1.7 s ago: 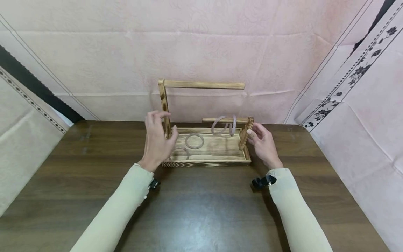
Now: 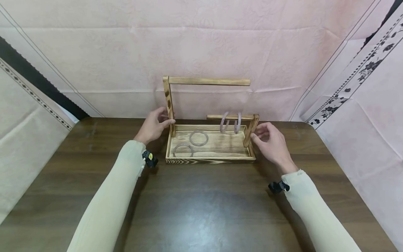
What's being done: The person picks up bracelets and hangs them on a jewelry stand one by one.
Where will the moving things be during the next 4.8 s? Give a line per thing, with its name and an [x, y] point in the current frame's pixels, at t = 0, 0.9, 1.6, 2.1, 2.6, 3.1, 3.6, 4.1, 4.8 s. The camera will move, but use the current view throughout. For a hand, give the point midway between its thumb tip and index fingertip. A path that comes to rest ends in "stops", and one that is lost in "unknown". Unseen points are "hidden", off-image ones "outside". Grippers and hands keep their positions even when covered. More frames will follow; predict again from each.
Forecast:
right hand: [253, 131] [235, 142] [208, 146] [197, 147] [194, 148] [194, 145] [191, 143] [192, 146] [192, 149]

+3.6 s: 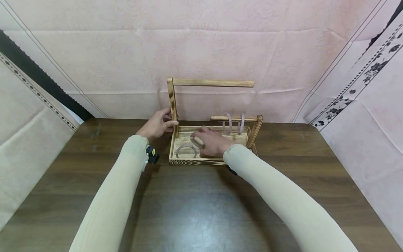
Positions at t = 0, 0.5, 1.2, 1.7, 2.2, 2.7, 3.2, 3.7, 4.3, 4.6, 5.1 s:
pale purple bangle bracelet: [200, 139] [200, 140] [200, 140] [201, 141] [200, 141] [201, 142] [200, 144] [202, 145] [205, 146] [209, 142] [215, 137]
right hand: [194, 144] [195, 147] [196, 150] [196, 150] [194, 147] [193, 145] [192, 148] [194, 149] [197, 149] [201, 146] [207, 140]

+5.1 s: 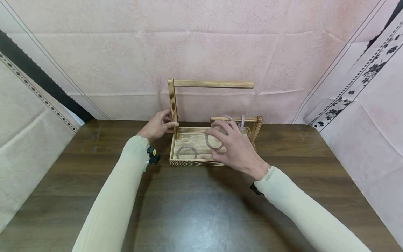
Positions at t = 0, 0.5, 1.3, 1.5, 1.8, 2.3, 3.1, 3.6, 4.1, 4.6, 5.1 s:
pale purple bangle bracelet: [215, 138] [222, 131] [232, 122] [233, 118] [236, 115] [243, 109] [250, 103] [253, 99] [254, 97] [254, 95] [249, 92]
right hand: [207, 141] [214, 133] [224, 120] [226, 117] [228, 113] [236, 108] [244, 103] [248, 99] [250, 97] [249, 95] [244, 94]

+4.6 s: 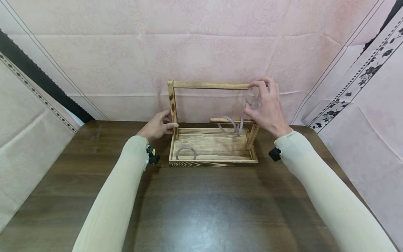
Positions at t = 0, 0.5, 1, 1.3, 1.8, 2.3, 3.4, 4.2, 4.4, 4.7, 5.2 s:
pale purple bangle bracelet: [253, 96] [248, 94] [243, 93] [241, 93] [237, 93] [232, 94] [225, 93] [218, 93] [216, 94] [213, 93] [208, 93]
right hand: [248, 97] [243, 95] [238, 94] [236, 94] [232, 94] [227, 96] [219, 95] [212, 94] [210, 95] [208, 96] [202, 95]

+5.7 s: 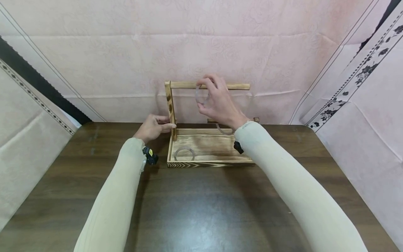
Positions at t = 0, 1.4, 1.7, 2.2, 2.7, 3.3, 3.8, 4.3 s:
right hand: [197, 95] [192, 95] [195, 97] [200, 103] [200, 112] [197, 126] [190, 138] [183, 145]

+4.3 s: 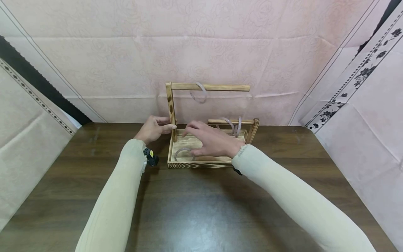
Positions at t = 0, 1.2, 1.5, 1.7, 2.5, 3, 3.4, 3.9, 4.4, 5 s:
right hand: [184, 146] [178, 148] [178, 151] stops

